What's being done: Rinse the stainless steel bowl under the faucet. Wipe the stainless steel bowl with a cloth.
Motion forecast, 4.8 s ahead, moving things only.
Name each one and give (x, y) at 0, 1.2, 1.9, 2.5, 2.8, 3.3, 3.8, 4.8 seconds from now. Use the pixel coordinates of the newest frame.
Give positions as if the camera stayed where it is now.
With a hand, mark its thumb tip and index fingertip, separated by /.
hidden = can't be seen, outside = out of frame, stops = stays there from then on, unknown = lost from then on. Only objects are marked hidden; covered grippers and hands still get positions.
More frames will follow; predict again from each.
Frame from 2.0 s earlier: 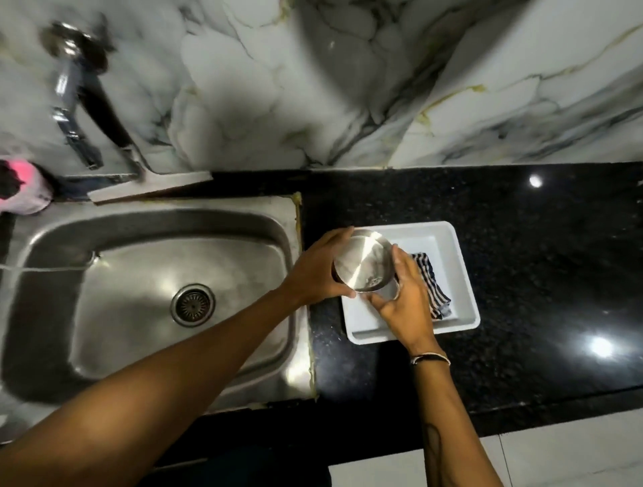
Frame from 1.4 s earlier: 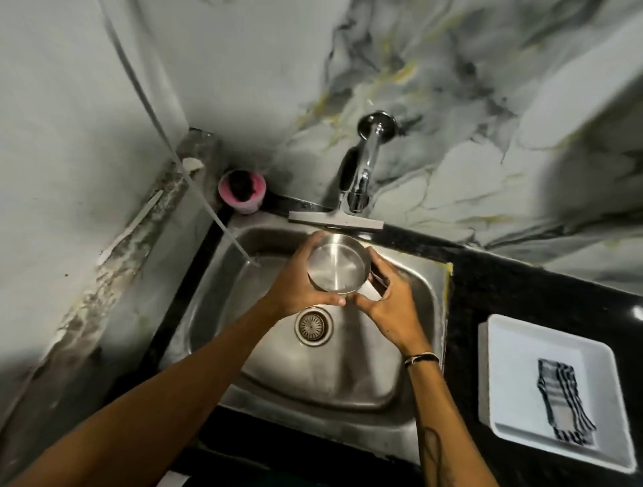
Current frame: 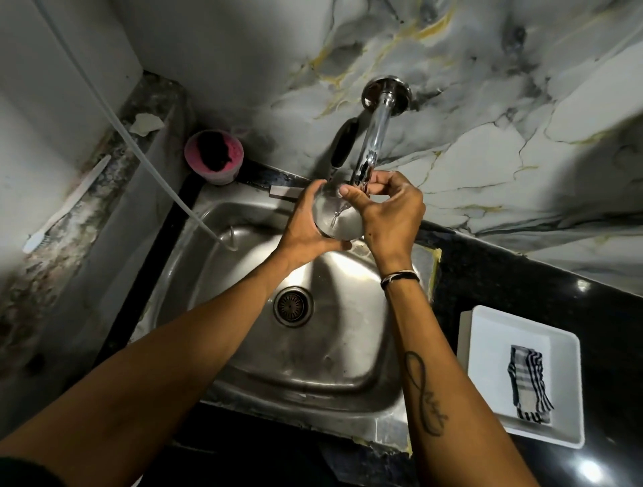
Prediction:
stainless steel bowl: (339, 211) (337, 224) (332, 222) (332, 227) (322, 237) (304, 255) (311, 267) (391, 329)
black and white striped cloth: (529, 384) (529, 384) (529, 384) (529, 384) (529, 384) (529, 384) (529, 384) (521, 364)
left hand: (354, 254)/(329, 194) (343, 268)/(329, 198) (336, 267)/(320, 196) (334, 269)/(323, 203) (307, 275)/(320, 208) (293, 261)/(320, 259) (302, 299)/(308, 234) (400, 367)/(381, 305)
right hand: (342, 186)/(366, 181) (343, 185)/(367, 182) (342, 185)/(365, 182) (359, 195)/(358, 194) (360, 195)/(355, 181) (359, 195)/(357, 179) (363, 202)/(365, 185) (527, 388)/(528, 358)

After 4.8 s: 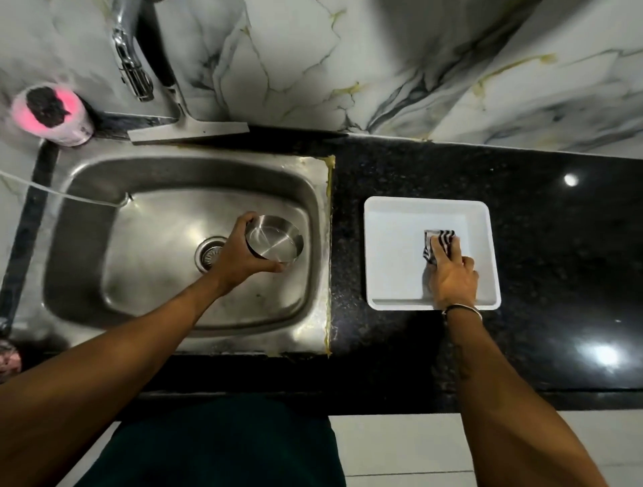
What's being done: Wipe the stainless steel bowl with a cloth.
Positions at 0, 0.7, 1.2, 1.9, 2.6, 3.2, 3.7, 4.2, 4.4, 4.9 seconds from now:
stainless steel bowl: (273, 240) (182, 233) (105, 222) (94, 218) (79, 199) (59, 199) (37, 205) (71, 180) (73, 168) (160, 180)
black and white striped cloth: (440, 249) (168, 238) (77, 226) (78, 241) (57, 154) outside (21, 146) (83, 160) (11, 163) (260, 220)
left hand: (285, 273)/(262, 220) (189, 278)/(173, 204) (119, 278)/(100, 189) (117, 263)/(60, 165) (87, 231)/(99, 167) (32, 187)/(96, 167) (12, 189)/(104, 170) (31, 158)/(116, 153) (46, 157)/(112, 166) (146, 169)/(198, 177)
right hand: (437, 266)/(436, 238) (168, 244)/(157, 231) (99, 256)/(64, 238) (64, 224)/(33, 207) (105, 212)/(47, 150) (34, 201)/outside (83, 202)/(6, 132) (122, 203)/(73, 129) (86, 226)/outside (287, 253)/(265, 203)

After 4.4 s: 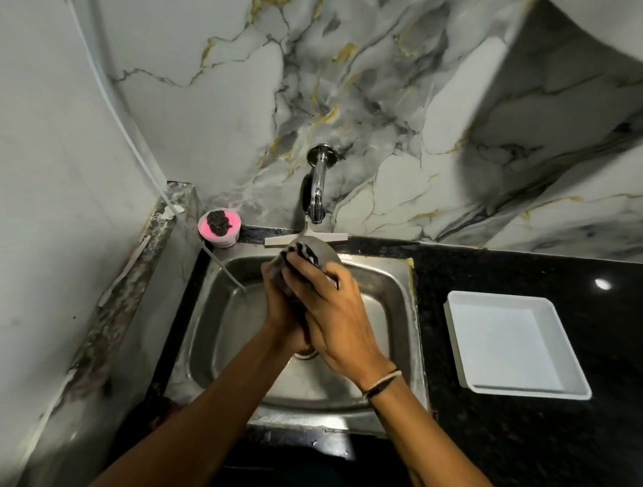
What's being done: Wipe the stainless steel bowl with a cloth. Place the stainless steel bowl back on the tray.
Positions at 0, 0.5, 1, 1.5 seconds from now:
stainless steel bowl: (306, 265) (363, 273) (491, 327) (494, 334)
black and white striped cloth: (299, 262) (401, 303) (534, 324) (527, 331)
left hand: (296, 258)/(328, 264) (368, 267)/(376, 272) (503, 365)/(474, 305) (499, 365)/(482, 308)
right hand: (321, 300)/(299, 260) (420, 330)/(406, 291) (548, 352)/(540, 320) (524, 352)/(524, 329)

